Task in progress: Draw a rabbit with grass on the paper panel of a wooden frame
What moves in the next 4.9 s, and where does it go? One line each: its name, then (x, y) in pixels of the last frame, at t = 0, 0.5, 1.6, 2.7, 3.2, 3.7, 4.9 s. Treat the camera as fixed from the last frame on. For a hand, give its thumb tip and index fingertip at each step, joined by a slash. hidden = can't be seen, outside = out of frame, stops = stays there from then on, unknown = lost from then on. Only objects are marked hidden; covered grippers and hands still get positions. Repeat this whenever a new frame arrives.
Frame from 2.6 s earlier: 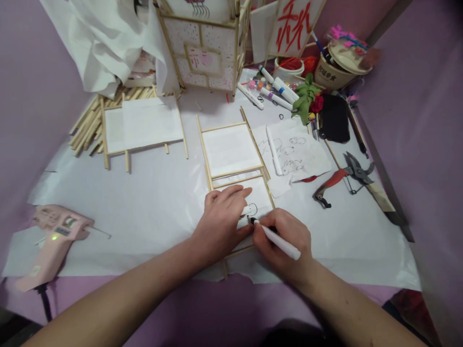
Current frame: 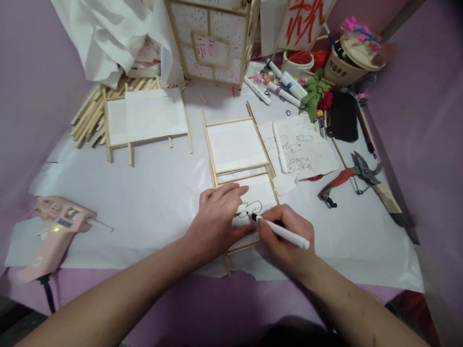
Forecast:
white marker with black tip: (282, 231) (284, 233) (302, 212) (298, 214) stops
left hand: (248, 222)/(245, 207) (246, 224)/(246, 205) (262, 214)/(261, 192) (260, 213)/(260, 193) (260, 211)/(261, 193) (260, 211)/(261, 194) (260, 212)/(259, 197)
right hand: (262, 220)/(266, 227) (263, 221)/(269, 231) (281, 205)/(281, 209) (279, 205)/(277, 211) stops

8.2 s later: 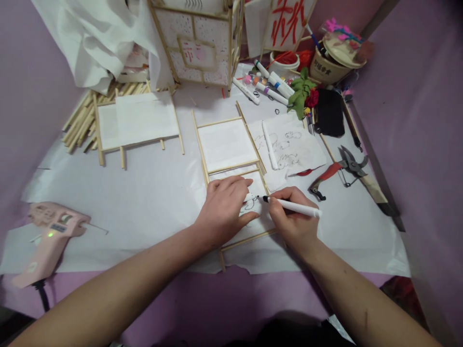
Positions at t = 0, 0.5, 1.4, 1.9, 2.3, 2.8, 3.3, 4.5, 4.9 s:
white marker with black tip: (292, 205) (289, 205) (323, 214) (267, 220) (263, 226) (263, 224) (262, 226) stops
left hand: (254, 211)/(252, 192) (254, 212)/(252, 191) (234, 219)/(232, 194) (237, 221)/(232, 201) (236, 220)/(229, 207) (237, 220)/(231, 205) (235, 218)/(229, 208) (236, 221)/(228, 208) (236, 222)/(228, 207)
right hand: (274, 198)/(272, 203) (271, 199)/(271, 205) (291, 204)/(290, 196) (247, 212)/(245, 212) (245, 217)/(242, 216) (245, 218)/(242, 217) stops

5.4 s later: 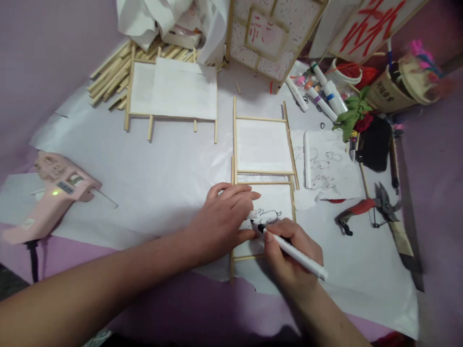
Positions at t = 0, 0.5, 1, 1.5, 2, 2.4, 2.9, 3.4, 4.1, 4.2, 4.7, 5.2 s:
white marker with black tip: (292, 252) (290, 250) (291, 253) (302, 250) (295, 247) stops
left hand: (254, 229)/(257, 207) (253, 227)/(253, 213) (254, 228)/(257, 208) (255, 229)/(253, 216) (256, 229)/(253, 215) (256, 229)/(253, 215) (255, 231)/(253, 214) (253, 230)/(256, 210) (254, 231)/(253, 213) (254, 231)/(253, 213) (256, 231)/(256, 210) (255, 230)/(260, 205)
right hand: (267, 235)/(268, 234) (267, 234)/(267, 234) (267, 235)/(266, 237) (276, 231)/(275, 232) stops

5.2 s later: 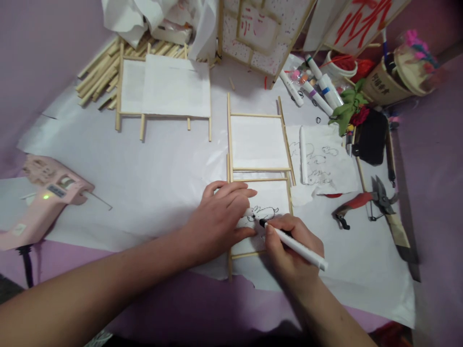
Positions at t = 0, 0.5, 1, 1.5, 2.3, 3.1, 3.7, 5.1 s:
white marker with black tip: (293, 244) (291, 244) (294, 246) (292, 247) (289, 242) (341, 266) (358, 238) (312, 247)
wooden frame with rabbit drawing on paper panel: (260, 216) (260, 216) (260, 216) (260, 216) (260, 216) (260, 216) (260, 216) (243, 247)
left hand: (252, 227)/(256, 202) (254, 227)/(255, 204) (252, 228)/(256, 202) (249, 227)/(250, 211) (249, 225)/(255, 198) (250, 228)/(255, 201) (255, 226)/(254, 219) (210, 269)/(199, 267)
right hand: (270, 227)/(269, 229) (269, 227)/(268, 230) (271, 229)/(271, 230) (270, 230)/(270, 233) (270, 227)/(270, 234) (309, 236)/(313, 237) (334, 219)/(337, 226) (285, 251)/(291, 239)

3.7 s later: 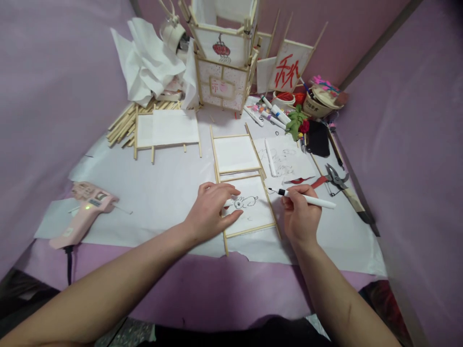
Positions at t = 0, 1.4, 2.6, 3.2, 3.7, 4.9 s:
white marker with black tip: (305, 199) (280, 214) (287, 197) (287, 205) (274, 196) (264, 206)
wooden frame with rabbit drawing on paper panel: (247, 203) (233, 226) (239, 199) (215, 184) (217, 177) (220, 179)
left hand: (239, 208)/(237, 201) (209, 242)/(200, 241) (213, 194)/(211, 190) (189, 204)/(172, 211) (187, 191)/(186, 182) unknown
right hand: (289, 190)/(293, 195) (261, 220)/(266, 212) (272, 190)/(277, 191) (262, 203)/(272, 194) (253, 197)/(265, 189) (250, 202)/(257, 200)

